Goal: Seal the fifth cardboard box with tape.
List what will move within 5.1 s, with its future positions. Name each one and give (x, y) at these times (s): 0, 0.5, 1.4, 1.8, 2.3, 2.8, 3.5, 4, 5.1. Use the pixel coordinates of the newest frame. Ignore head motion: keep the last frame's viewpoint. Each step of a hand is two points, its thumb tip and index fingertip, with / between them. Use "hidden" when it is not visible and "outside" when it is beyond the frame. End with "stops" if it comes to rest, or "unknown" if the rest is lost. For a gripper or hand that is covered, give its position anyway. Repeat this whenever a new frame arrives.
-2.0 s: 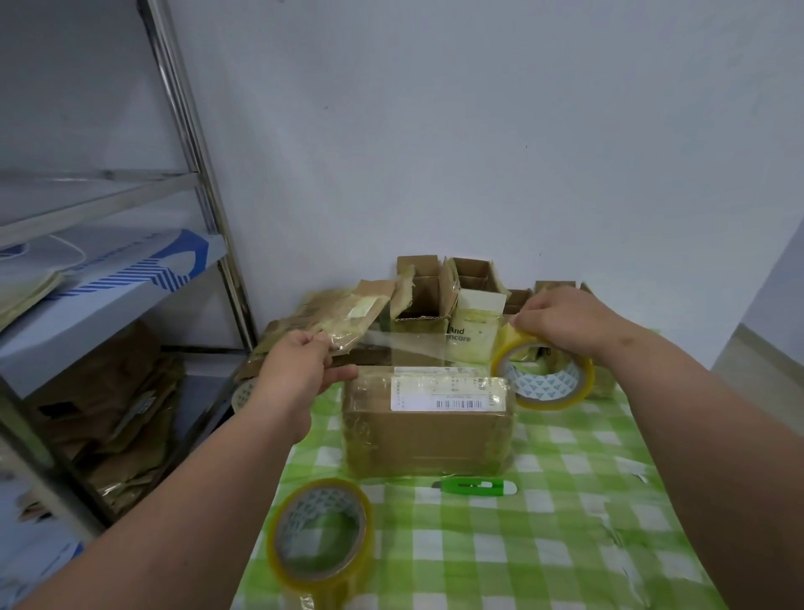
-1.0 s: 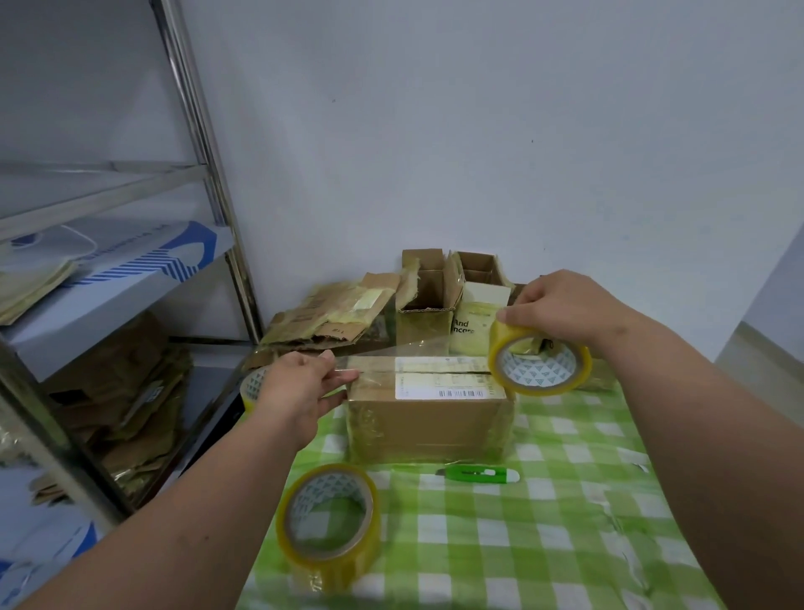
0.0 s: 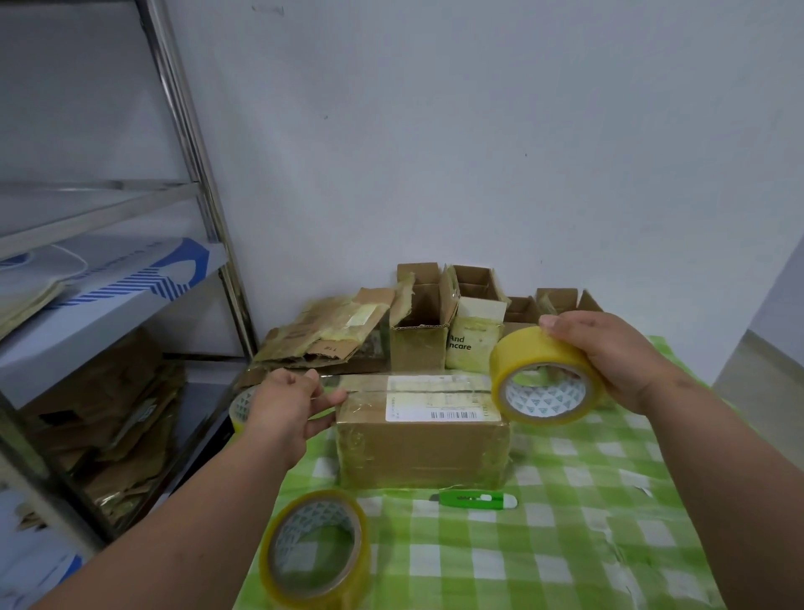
brown cardboard box with white label: (423, 433) (423, 433) (423, 433) (423, 433) (423, 433) (430, 432) (411, 416) (392, 440) (410, 429)
yellow packing tape roll: (545, 376) (557, 386) (550, 396) (550, 410) (550, 411) (552, 415) (521, 421) (485, 502) (455, 585)
left hand: (311, 371)/(314, 378) (303, 369)/(305, 376) (331, 397)/(328, 406) (328, 401)/(341, 410) (346, 376)/(321, 396) (438, 422)/(403, 360) (396, 395)/(414, 361) (439, 485)/(422, 401) (395, 445)/(434, 412)
right hand: (536, 320)/(542, 342) (519, 332)/(554, 351) (517, 342)/(541, 366) (531, 352)/(546, 377) (535, 353)/(562, 379) (537, 356)/(552, 385) (531, 349)/(543, 395) (507, 439)/(491, 447) (450, 549)/(445, 548)

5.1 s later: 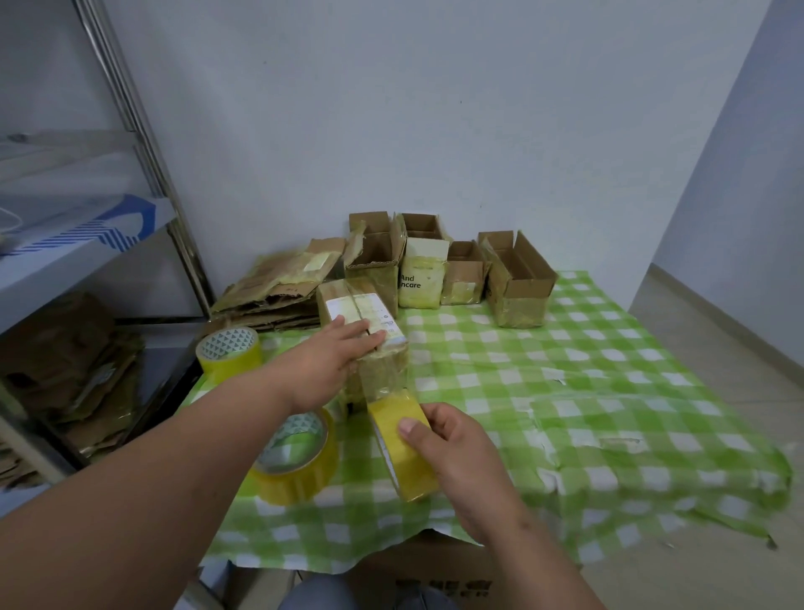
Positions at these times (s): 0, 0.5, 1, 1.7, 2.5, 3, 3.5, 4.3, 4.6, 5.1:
yellow packing tape roll: (404, 444) (395, 443) (380, 447) (389, 440) stops
green utility knife: (424, 411) (424, 411) (424, 411) (424, 411) (450, 395) (395, 367) (383, 366) (411, 368) (414, 358) (387, 368)
left hand: (353, 357)/(385, 328) (374, 353)/(381, 330) (357, 353)/(375, 331) (381, 384)/(354, 377) (380, 389)/(357, 384) (387, 390)/(368, 392) (387, 392)/(371, 393) (384, 397)/(367, 397) stops
right hand: (400, 419)/(395, 420) (401, 454)/(387, 433) (386, 469)/(378, 443) (408, 455)/(392, 443) (456, 409)/(457, 397) (402, 356)/(384, 346) (385, 353)/(370, 345) (419, 352)/(403, 349) (423, 350)/(407, 344) (392, 354)/(375, 344)

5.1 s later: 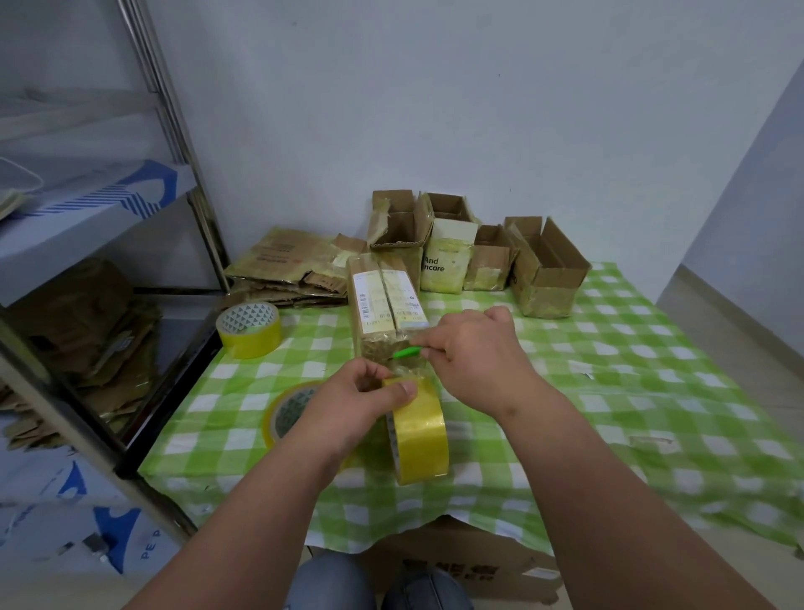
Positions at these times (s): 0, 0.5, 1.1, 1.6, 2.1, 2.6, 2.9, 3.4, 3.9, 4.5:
brown cardboard box with white label: (387, 313) (387, 313) (387, 313) (387, 313) (387, 313) (387, 313) (387, 313) (381, 319) (378, 330) (376, 355)
yellow packing tape roll: (417, 429) (417, 430) (418, 432) (417, 430) (399, 431) (378, 415) (408, 406) (417, 393) (429, 401) (429, 436)
yellow packing tape roll: (297, 419) (297, 419) (297, 419) (303, 435) (247, 390) (198, 399) (208, 401) stops
green utility knife: (408, 352) (451, 367) hidden hidden hidden hidden hidden hidden hidden hidden
left hand: (415, 384)/(395, 380) (413, 380)/(393, 378) (415, 383)/(395, 380) (399, 368)/(368, 337) (294, 392)/(313, 357) (299, 353)/(294, 334) (387, 328)/(380, 284) (381, 335)/(388, 298) (371, 333)/(381, 303) (377, 344)/(391, 311)
right hand: (420, 338)/(402, 327) (468, 354)/(455, 347) (406, 362)/(403, 367) (406, 368)/(405, 371) (402, 376)/(397, 372) (387, 360)/(384, 358) (402, 353)/(401, 350) (407, 340)/(406, 337) (417, 337)/(416, 332) (421, 372)/(423, 366)

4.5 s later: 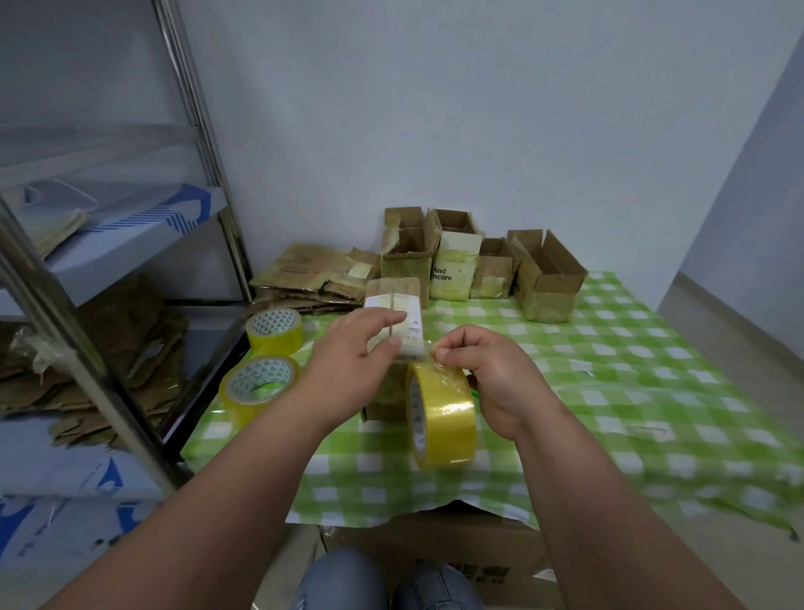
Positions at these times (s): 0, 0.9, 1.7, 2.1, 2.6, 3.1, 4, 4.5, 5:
yellow packing tape roll: (441, 415) (417, 395) (477, 379) (498, 358) (495, 357) (484, 385) (447, 394) (434, 391) (427, 399)
left hand: (395, 335)/(406, 307) (372, 322)/(372, 336) (326, 297)/(332, 301) (308, 312)/(309, 310) (304, 346)/(307, 351) (337, 376)/(332, 395) (353, 351)/(356, 354) (372, 358)/(355, 357) (356, 363)/(345, 347)
right hand: (433, 360)/(435, 354) (449, 382)/(430, 369) (460, 336)/(491, 359) (476, 322)/(493, 341) (463, 326)/(474, 340) (455, 351)/(465, 362) (421, 362)/(434, 376) (412, 363)/(431, 378) (401, 360)/(431, 380)

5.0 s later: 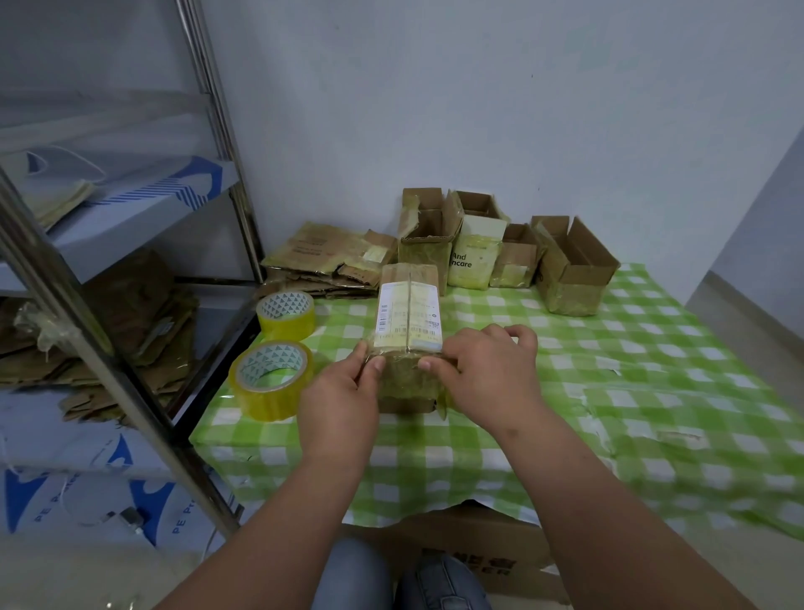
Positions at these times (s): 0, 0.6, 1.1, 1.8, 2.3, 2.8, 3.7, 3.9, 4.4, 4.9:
brown cardboard box with white label: (408, 340) (408, 340) (407, 341) (412, 340) (407, 340) (407, 336) (430, 299) (440, 312) (454, 332) (450, 332)
yellow packing tape roll: (447, 395) (448, 394) (450, 395) (449, 396) (446, 391) (456, 383) (459, 351) (446, 355) (409, 402) (406, 393)
left hand: (373, 353)/(361, 336) (372, 352)/(364, 321) (371, 355)/(377, 375) (397, 357)/(381, 319) (371, 350)/(353, 317) (393, 336)/(337, 325) (400, 290)/(358, 291) (397, 281)/(373, 286) (404, 330)/(379, 284) (392, 323)/(386, 287)
right hand: (421, 353)/(452, 374) (437, 352)/(455, 375) (435, 355)/(462, 381) (431, 350)/(442, 371) (439, 351)/(444, 366) (450, 347)/(445, 351) (459, 348)/(449, 315) (446, 343)/(443, 309) (408, 383)/(407, 346) (410, 408)/(406, 399)

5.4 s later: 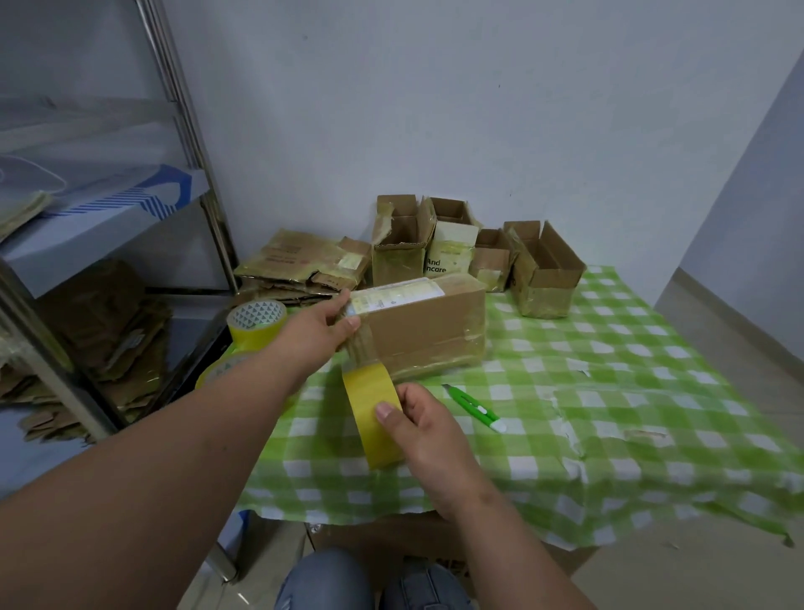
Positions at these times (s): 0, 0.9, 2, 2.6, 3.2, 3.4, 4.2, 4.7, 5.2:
brown cardboard box with white label: (415, 328) (424, 329) (424, 329) (424, 329) (424, 329) (424, 329) (421, 327) (413, 327) (394, 318)
yellow packing tape roll: (374, 414) (386, 416) (386, 417) (384, 419) (377, 421) (376, 421) (387, 424) (467, 368) (458, 381)
green utility knife: (475, 407) (458, 393) (383, 353) (382, 351) (429, 391) (428, 393) (422, 403) stops
left hand: (359, 316)/(348, 287) (374, 360)/(363, 368) (374, 368)/(368, 374) (369, 371)/(364, 371) (367, 375)/(368, 371) (368, 376)/(369, 371) (366, 341)/(371, 305) (358, 341)/(360, 303) (334, 314)/(308, 291)
right hand: (375, 402)/(369, 407) (457, 395)/(446, 395) (400, 351)/(382, 342) (398, 344)/(382, 335) (444, 386)/(435, 365) (416, 356)/(410, 363) (388, 366)/(387, 372) (482, 316)/(482, 318) (461, 322)/(458, 335)

